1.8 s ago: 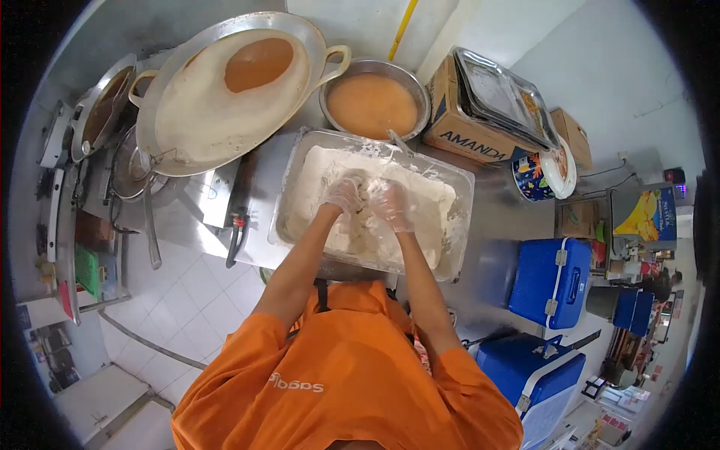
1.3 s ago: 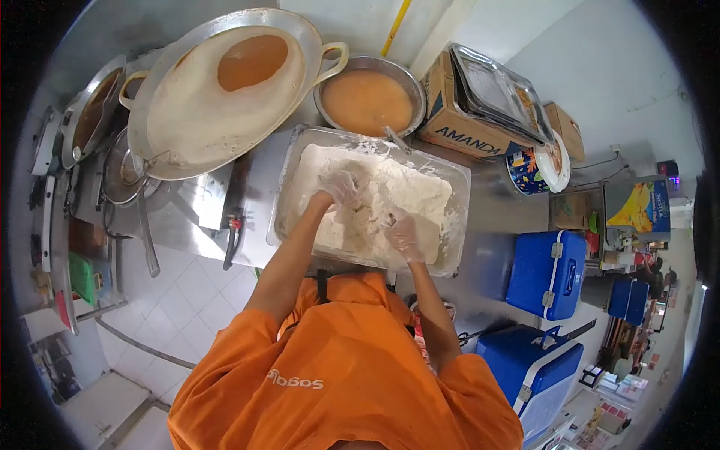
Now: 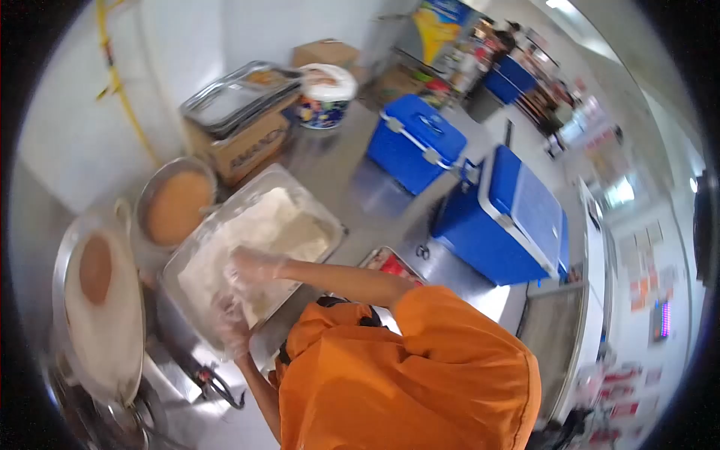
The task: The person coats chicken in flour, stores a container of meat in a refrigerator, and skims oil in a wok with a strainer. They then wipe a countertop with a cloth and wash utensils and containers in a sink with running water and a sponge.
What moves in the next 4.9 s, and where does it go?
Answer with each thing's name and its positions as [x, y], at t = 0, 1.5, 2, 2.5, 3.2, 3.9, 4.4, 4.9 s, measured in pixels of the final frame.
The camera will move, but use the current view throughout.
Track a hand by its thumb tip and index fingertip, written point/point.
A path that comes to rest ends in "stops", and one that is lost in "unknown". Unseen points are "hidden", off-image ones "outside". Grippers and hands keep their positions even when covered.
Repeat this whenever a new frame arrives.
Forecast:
flour-coated chicken piece: [238, 281] [244, 289] [118, 286] [100, 306] hidden hidden hidden hidden
left hand: [238, 302]/[222, 290] [232, 324]/[229, 322] [231, 326]/[231, 325] [232, 329]/[231, 329] [256, 270]/[238, 267] [229, 290]/[229, 296] [237, 288]/[235, 294] [222, 303]/[218, 299]
right hand: [242, 276]/[241, 274] [252, 296]/[253, 292] [119, 287]/[116, 282] [85, 294]/[85, 292] [268, 261]/[259, 247] [255, 270]/[250, 261] [251, 271]/[241, 256] [250, 284]/[243, 279]

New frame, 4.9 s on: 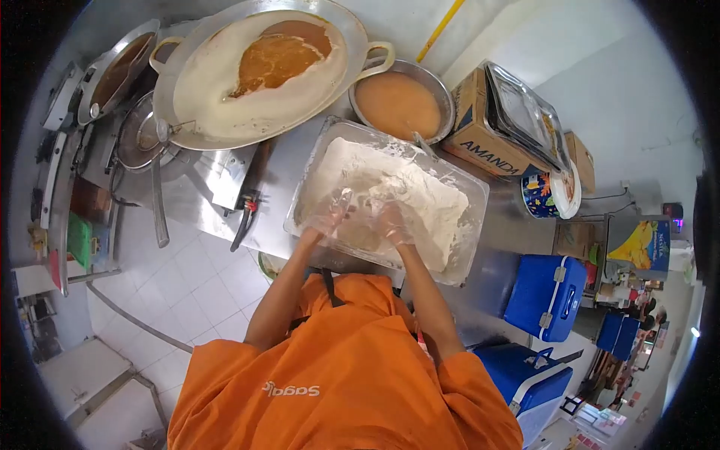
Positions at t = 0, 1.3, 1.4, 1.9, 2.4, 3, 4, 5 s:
flour-coated chicken piece: hidden [377, 202] [376, 204] [371, 201] [378, 191] [304, 66] hidden hidden
left hand: [346, 201]/[345, 193] [324, 214]/[323, 214] [324, 214]/[323, 214] [326, 214]/[325, 215] [326, 214]/[325, 214] [325, 217]/[325, 213] [368, 213]/[365, 196] [368, 213]/[360, 202]
right hand: [369, 214]/[370, 204] [374, 206]/[377, 194] [371, 213]/[373, 199] [367, 211]/[364, 198] [376, 190]/[376, 180] [321, 56]/[314, 43] [413, 203]/[418, 191] [393, 229]/[398, 220]

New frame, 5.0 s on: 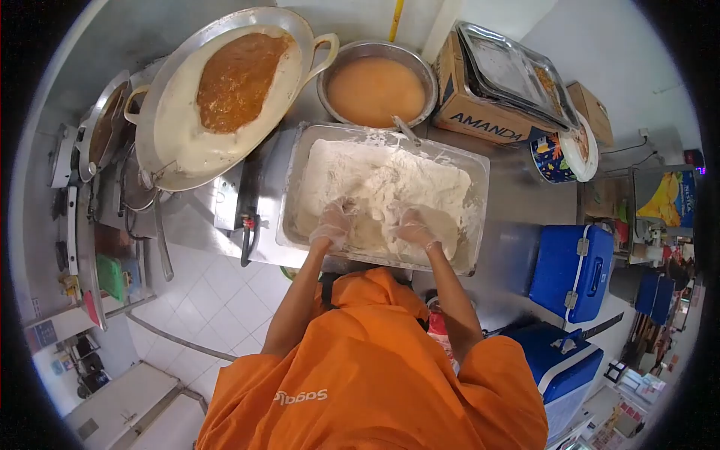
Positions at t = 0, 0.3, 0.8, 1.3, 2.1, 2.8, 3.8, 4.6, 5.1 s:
flour-coated chicken piece: hidden hidden hidden hidden [371, 220] [386, 206] [209, 97] hidden hidden
left hand: [358, 212]/[350, 201] [354, 206]/[347, 197] [347, 206]/[344, 203] [356, 213]/[355, 212] [356, 221]/[359, 220] [318, 225]/[311, 221] [318, 238]/[313, 232] [367, 205]/[359, 191] [371, 218]/[366, 211]
right hand: [389, 223]/[395, 212] [377, 222]/[383, 210] [392, 226]/[394, 213] [380, 230]/[389, 219] [373, 222]/[372, 211] [380, 213]/[391, 203] [209, 103]/[206, 101] [378, 192]/[375, 177] [374, 219]/[382, 201]

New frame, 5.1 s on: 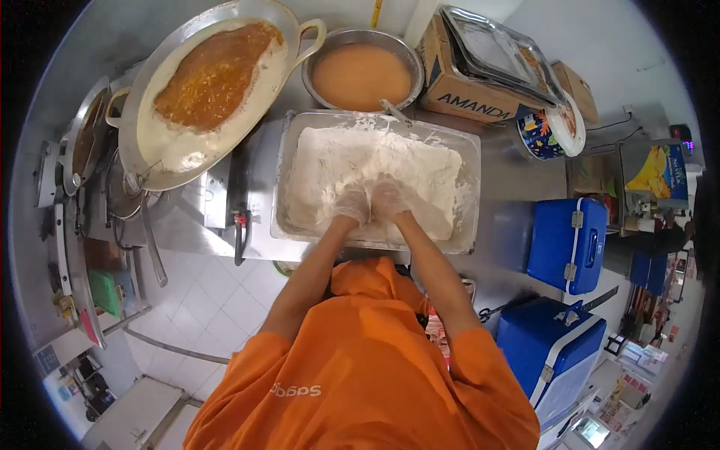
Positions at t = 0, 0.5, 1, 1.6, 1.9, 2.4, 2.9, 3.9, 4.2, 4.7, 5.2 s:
flour-coated chicken piece: hidden hidden hidden hidden hidden hidden [342, 182] [374, 183] [386, 185] [373, 172] [214, 79]
left hand: [365, 204]/[360, 196] [348, 201]/[333, 186] [343, 187]/[329, 179] [333, 194]/[320, 192] [326, 193]/[311, 197] [339, 190]/[326, 193] [318, 203]/[310, 203] [309, 210]/[306, 210] [309, 211]/[308, 212] stops
right hand: [369, 204]/[374, 185] [401, 203]/[403, 194] [375, 187]/[377, 178] [350, 199]/[343, 187] [370, 197]/[368, 182] [354, 189]/[356, 185] [337, 194]/[341, 187] [362, 184]/[369, 174] [381, 177]/[388, 164] [371, 162]/[379, 145] [207, 76]/[201, 70]

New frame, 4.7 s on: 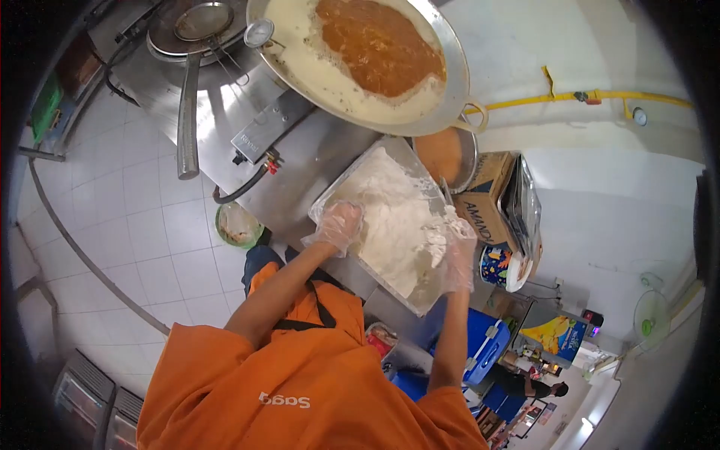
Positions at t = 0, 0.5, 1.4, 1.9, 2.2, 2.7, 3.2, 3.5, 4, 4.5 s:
flour-coated chicken piece: [439, 234] [484, 115] hidden hidden hidden hidden hidden hidden hidden hidden
left hand: [358, 217]/[353, 217] [359, 219]/[355, 218] [361, 224]/[355, 215] [365, 248]/[367, 226] [388, 243]/[392, 216] [375, 238]/[375, 221] [405, 222]/[404, 199] [383, 212]/[390, 187] [362, 221]/[371, 199] [364, 236]/[352, 224]
right hand: [447, 229]/[454, 220] [485, 107]/[482, 94] [611, 92]/[600, 76] [387, 254]/[388, 255] [380, 239]/[386, 231] [372, 220]/[372, 215] [392, 224]/[393, 218] [409, 212]/[407, 214] [414, 234]/[419, 227] [393, 262]/[395, 262]

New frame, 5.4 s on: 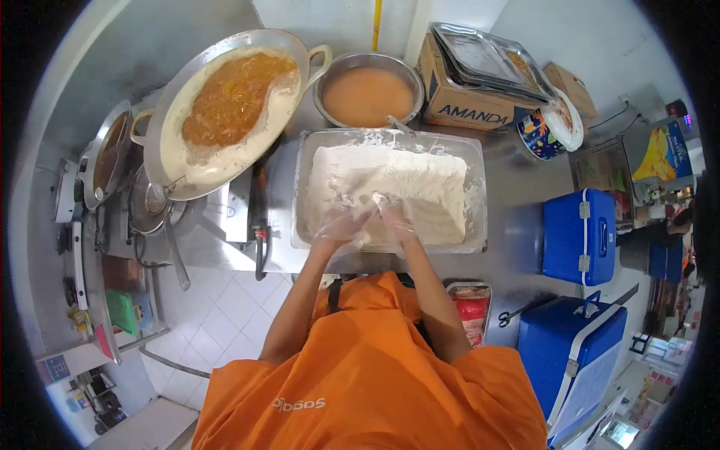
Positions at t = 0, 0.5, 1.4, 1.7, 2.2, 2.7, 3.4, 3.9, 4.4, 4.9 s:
left hand: [370, 218]/[360, 206] [379, 233]/[373, 199] [373, 231]/[374, 201] [376, 233]/[377, 204] [369, 233]/[376, 208] [360, 192]/[372, 206] [378, 197]/[381, 207] [386, 204]/[387, 211] [377, 202]/[379, 209] [363, 192]/[365, 189]
right hand: [373, 198]/[370, 200] [372, 180]/[370, 178] [373, 192]/[367, 182] [380, 186]/[373, 176] [385, 158]/[383, 153] [380, 193]/[388, 171] [395, 209]/[399, 198] [395, 210]/[403, 211] [389, 213]/[391, 206] [393, 210]/[383, 198]

